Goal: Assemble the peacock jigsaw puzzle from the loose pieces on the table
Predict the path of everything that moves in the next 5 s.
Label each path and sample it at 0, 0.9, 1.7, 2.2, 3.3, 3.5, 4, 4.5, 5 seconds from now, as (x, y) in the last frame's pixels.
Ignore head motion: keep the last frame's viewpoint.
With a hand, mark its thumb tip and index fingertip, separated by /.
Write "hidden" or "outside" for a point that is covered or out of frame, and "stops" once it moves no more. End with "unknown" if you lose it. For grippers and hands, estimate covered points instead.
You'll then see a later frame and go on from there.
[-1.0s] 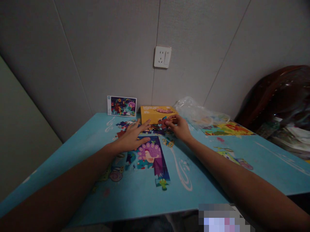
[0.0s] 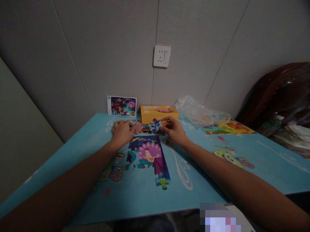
red jigsaw piece: (138, 128) hidden hidden hidden (122, 134) stops
teal and purple jigsaw piece: hidden hidden hidden hidden (155, 128) (146, 121) hidden hidden hidden
purple and pink jigsaw piece: hidden hidden hidden hidden hidden hidden hidden (161, 123) (148, 123)
left hand: (136, 125)/(133, 123) (144, 134)/(141, 124) (146, 134)/(149, 121) (144, 135)/(142, 122) (154, 147)/(158, 127) (148, 135)/(146, 118) (145, 133)/(138, 120) (144, 129)/(146, 116) (149, 136)/(149, 120)
right hand: (159, 128)/(161, 122) (161, 134)/(160, 129) (159, 132)/(158, 121) (167, 129)/(170, 127) (161, 126)/(159, 125) (178, 117)/(177, 118) (170, 127)/(173, 127) (164, 122)/(165, 125) (168, 131)/(168, 125)

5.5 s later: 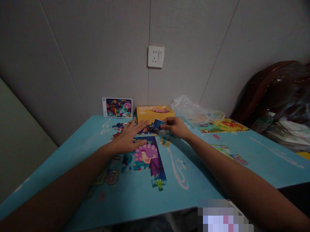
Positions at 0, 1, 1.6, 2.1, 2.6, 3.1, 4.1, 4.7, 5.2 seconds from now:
turquoise and white jigsaw piece: hidden hidden hidden hidden (162, 122) (148, 129) (145, 146) (144, 165) (143, 183)
left hand: (146, 141)/(146, 122) (143, 135)/(140, 118) (141, 133)/(138, 121) (135, 131)/(129, 119) (145, 136)/(144, 120) (142, 131)/(145, 122) (143, 139)/(145, 140) (144, 149)/(142, 152) (143, 150)/(144, 152)
right hand: (159, 127)/(162, 128) (170, 119)/(173, 123) (168, 133)/(168, 126) (168, 134)/(169, 128) (163, 123)/(164, 117) (149, 132)/(154, 136) (147, 144)/(149, 144) (146, 163)/(146, 161) (145, 177)/(144, 175)

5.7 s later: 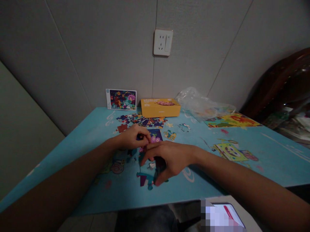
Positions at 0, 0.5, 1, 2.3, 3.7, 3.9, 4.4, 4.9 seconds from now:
turquoise and white jigsaw piece: (148, 175) (148, 171) (149, 168) (153, 168) (149, 173) stops
left hand: (147, 142)/(150, 144) (149, 138)/(149, 141) (143, 143)/(144, 147) (145, 135)/(145, 132) (148, 156)/(152, 152) (146, 168)/(152, 160) (141, 184)/(153, 161) (143, 180)/(150, 165)
right hand: (158, 188)/(142, 167) (158, 184)/(143, 165) (159, 180)/(149, 162) (148, 163)/(143, 157) (157, 162)/(163, 157) (157, 165)/(162, 159) (157, 163)/(163, 158) (158, 157)/(156, 156)

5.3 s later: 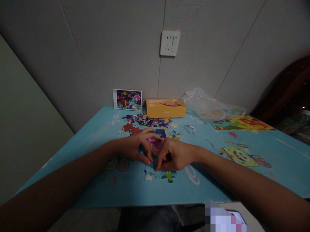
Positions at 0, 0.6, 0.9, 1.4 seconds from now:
left hand: (149, 169)/(151, 163) (145, 160)/(148, 155) (142, 160)/(151, 150) (138, 164)/(153, 138)
right hand: (160, 170)/(156, 173) (179, 128)/(181, 126) (181, 129)/(185, 127) (176, 127)/(171, 124)

